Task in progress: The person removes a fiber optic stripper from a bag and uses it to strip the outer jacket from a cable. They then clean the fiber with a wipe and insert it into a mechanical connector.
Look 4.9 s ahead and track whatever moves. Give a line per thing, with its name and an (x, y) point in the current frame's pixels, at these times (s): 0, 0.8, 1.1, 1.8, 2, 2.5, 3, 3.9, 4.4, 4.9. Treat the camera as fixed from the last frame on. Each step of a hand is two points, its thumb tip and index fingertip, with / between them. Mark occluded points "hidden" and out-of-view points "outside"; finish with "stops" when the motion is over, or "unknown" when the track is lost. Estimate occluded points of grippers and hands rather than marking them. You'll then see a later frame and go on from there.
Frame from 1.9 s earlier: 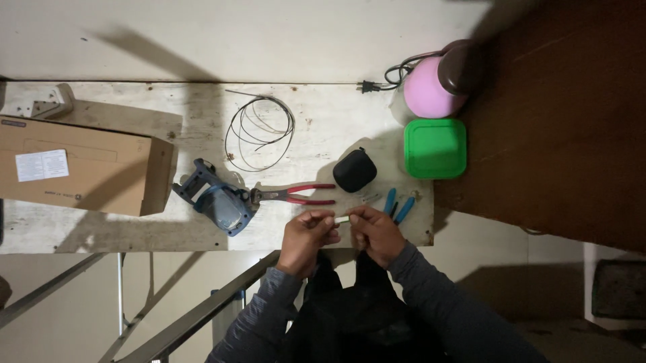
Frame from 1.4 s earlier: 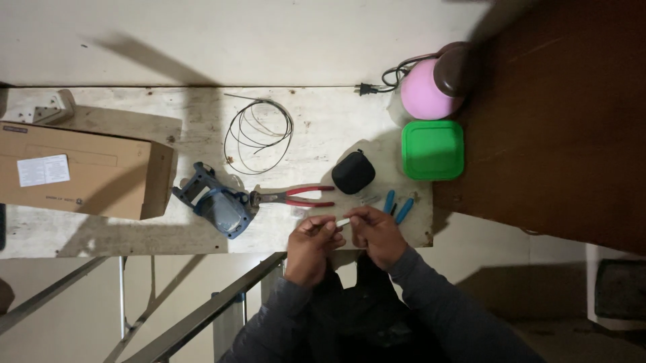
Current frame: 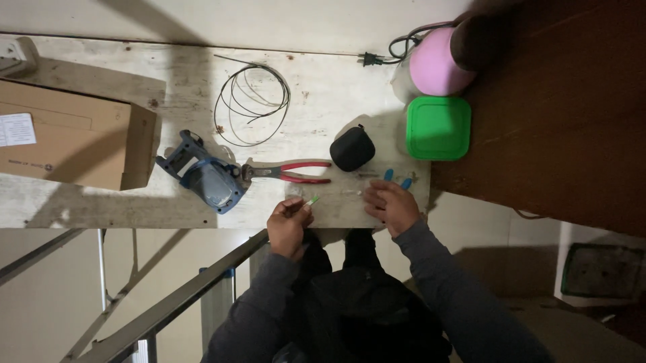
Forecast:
green and white fiber connector: (311, 202) (299, 211) (299, 211) (299, 211) (299, 211) (299, 211) (299, 211) hidden hidden hidden
gray plastic fiber stripper: (366, 176) (366, 176) (366, 176) (345, 184) (342, 181) (302, 226) (212, 300) hidden hidden hidden
small clear plastic bag: (364, 176) (364, 176) (364, 176) (344, 183) (341, 180) (390, 122) (320, 229) hidden hidden hidden
left hand: (306, 206)/(301, 201) (301, 206)/(298, 193) (265, 242)/(257, 232) (273, 250)/(266, 242) (274, 254)/(267, 245) (302, 167)/(308, 146) (237, 194)/(240, 163) outside unknown
right hand: (377, 193)/(372, 183) (400, 217)/(402, 208) (405, 221)/(407, 211) (356, 185)/(356, 175) (354, 184)/(359, 185) (356, 136)/(352, 132) outside unknown

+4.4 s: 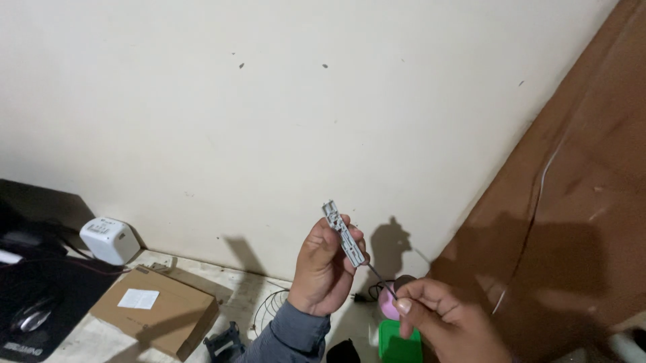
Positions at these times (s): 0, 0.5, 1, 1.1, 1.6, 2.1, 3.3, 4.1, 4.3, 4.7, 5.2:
gray plastic fiber stripper: (343, 234) (355, 237) (361, 240) (362, 240) (372, 231) (416, 250) (447, 255) (449, 255) (449, 255) (449, 256) (464, 250)
long black fiber optic cable: (382, 281) (387, 282) (389, 282) (389, 282) (396, 273) (416, 269) (447, 275) (450, 273) (449, 273) (450, 274) (442, 272)
left hand: (327, 230)/(345, 222) (337, 234)/(353, 226) (343, 238)/(356, 227) (345, 238)/(359, 227) (388, 258)/(383, 228) (411, 272)/(394, 215) (434, 283)/(420, 242) (429, 278)/(423, 257) (428, 278)/(427, 263) (431, 279)/(426, 257) (427, 282)/(417, 247)
right hand: (402, 305)/(395, 303) (399, 299)/(389, 303) (393, 297)/(386, 300) (392, 295)/(385, 299) (402, 283)/(392, 280) (449, 222)/(412, 233) (447, 255)/(438, 253) (457, 250)/(440, 251) (461, 246)/(440, 249) (446, 251)/(436, 255) (475, 241)/(464, 247)

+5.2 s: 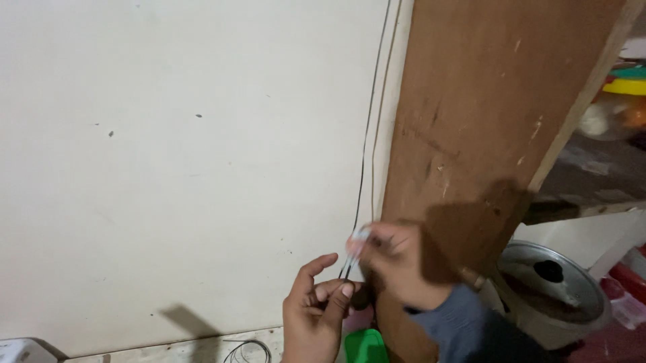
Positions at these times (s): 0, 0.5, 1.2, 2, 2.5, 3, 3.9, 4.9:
gray plastic fiber stripper: (355, 248) (381, 243) (348, 273) (366, 269) (384, 265) (380, 262) (373, 269) (373, 268)
long black fiber optic cable: (346, 274) (332, 280) (333, 294) (355, 295) (349, 294) (361, 300) stops
left hand: (348, 286)/(333, 256) (335, 288)/(314, 260) (333, 307)/(331, 287) (350, 310)/(353, 293) (356, 317)/(356, 310) stops
right hand: (365, 237)/(362, 244) (391, 222)/(380, 216) (353, 275)/(345, 253) (386, 246)/(362, 251) (393, 266)/(374, 249) (383, 265)/(375, 253) (375, 281)/(375, 244) (374, 278)/(375, 243)

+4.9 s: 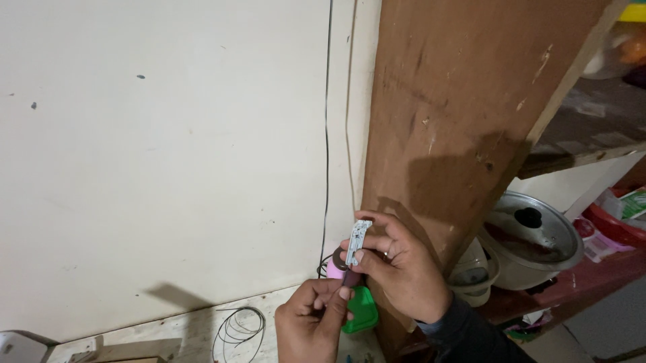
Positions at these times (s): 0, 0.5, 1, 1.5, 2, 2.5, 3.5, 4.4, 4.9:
gray plastic fiber stripper: (357, 242) (356, 242) (354, 244) (351, 249) (352, 248) (349, 253) (353, 266) (361, 276) (364, 271)
long black fiber optic cable: (346, 276) (346, 277) (345, 275) (344, 273) (347, 269) (345, 273) (348, 285) (358, 294) (361, 289)
left hand: (345, 289)/(346, 285) (343, 291)/(346, 286) (344, 288)/(345, 284) (343, 284)/(345, 283) (346, 282)/(347, 281) (344, 284)/(333, 278) (346, 293)/(346, 285) (360, 299)/(357, 291) (360, 295)/(349, 283)
right hand: (359, 253)/(358, 216) (357, 254)/(355, 217) (357, 255)/(355, 216) (356, 259)/(353, 218) (356, 260)/(353, 218) (354, 263)/(350, 223) (377, 243)/(350, 238) (363, 279)/(352, 276) (368, 269)/(355, 267)

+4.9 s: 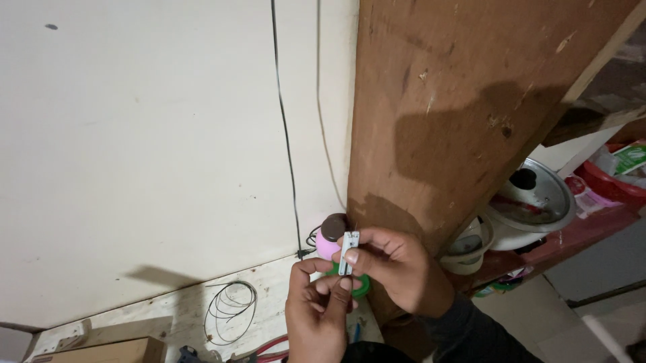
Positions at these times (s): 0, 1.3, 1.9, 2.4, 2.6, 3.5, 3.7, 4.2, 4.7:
gray plastic fiber stripper: (348, 253) (357, 275) (354, 260) (357, 243) (358, 239) (337, 237) (337, 239) stops
long black fiber optic cable: (345, 272) (356, 292) (354, 278) (363, 267) (364, 267) (348, 249) (348, 252) (347, 260) (347, 255)
left hand: (345, 277)/(333, 266) (355, 306)/(352, 292) (357, 286)/(353, 275) (359, 267)/(348, 266) (352, 265)/(337, 255) (332, 240)/(335, 213) (333, 241)/(336, 216) (330, 246)/(336, 226) (336, 255)/(331, 222)
right hand: (352, 252)/(338, 250) (365, 267)/(347, 271) (363, 268)/(351, 260) (362, 252)/(354, 248) (363, 247)/(355, 244) (355, 252)/(351, 231) (356, 254)/(353, 232) (357, 261)/(352, 242) (352, 261)/(348, 239)

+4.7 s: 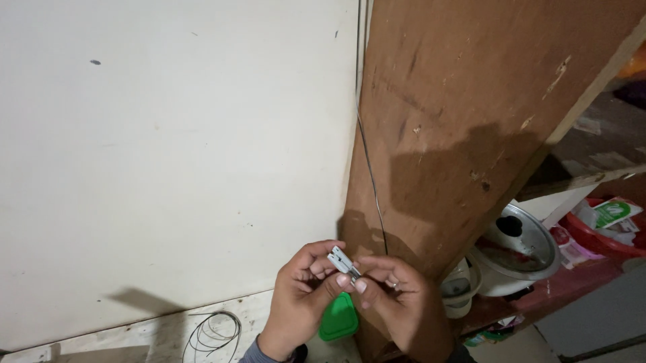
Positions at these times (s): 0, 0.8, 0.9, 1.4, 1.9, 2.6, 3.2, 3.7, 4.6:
gray plastic fiber stripper: (344, 265) (342, 263) (343, 264) (340, 266) (340, 268) (338, 265) (330, 258) (278, 248) (230, 340)
long black fiber optic cable: (355, 278) (354, 276) (354, 279) (351, 279) (351, 278) (349, 275) (347, 277) (357, 276) (306, 302)
left hand: (345, 277)/(342, 245) (346, 276)/(341, 241) (346, 277)/(341, 242) (343, 280)/(339, 243) (341, 281)/(338, 248) (339, 269)/(346, 258) (332, 259)/(338, 254) (269, 247)/(278, 246) (306, 316)/(294, 282)
right hand: (360, 285)/(357, 263) (361, 284)/(363, 273) (362, 285)/(363, 277) (360, 282)/(366, 274) (357, 281)/(362, 274) (354, 279)/(359, 274) (355, 283)/(357, 267) (363, 283)/(363, 269) (312, 316)/(310, 311)

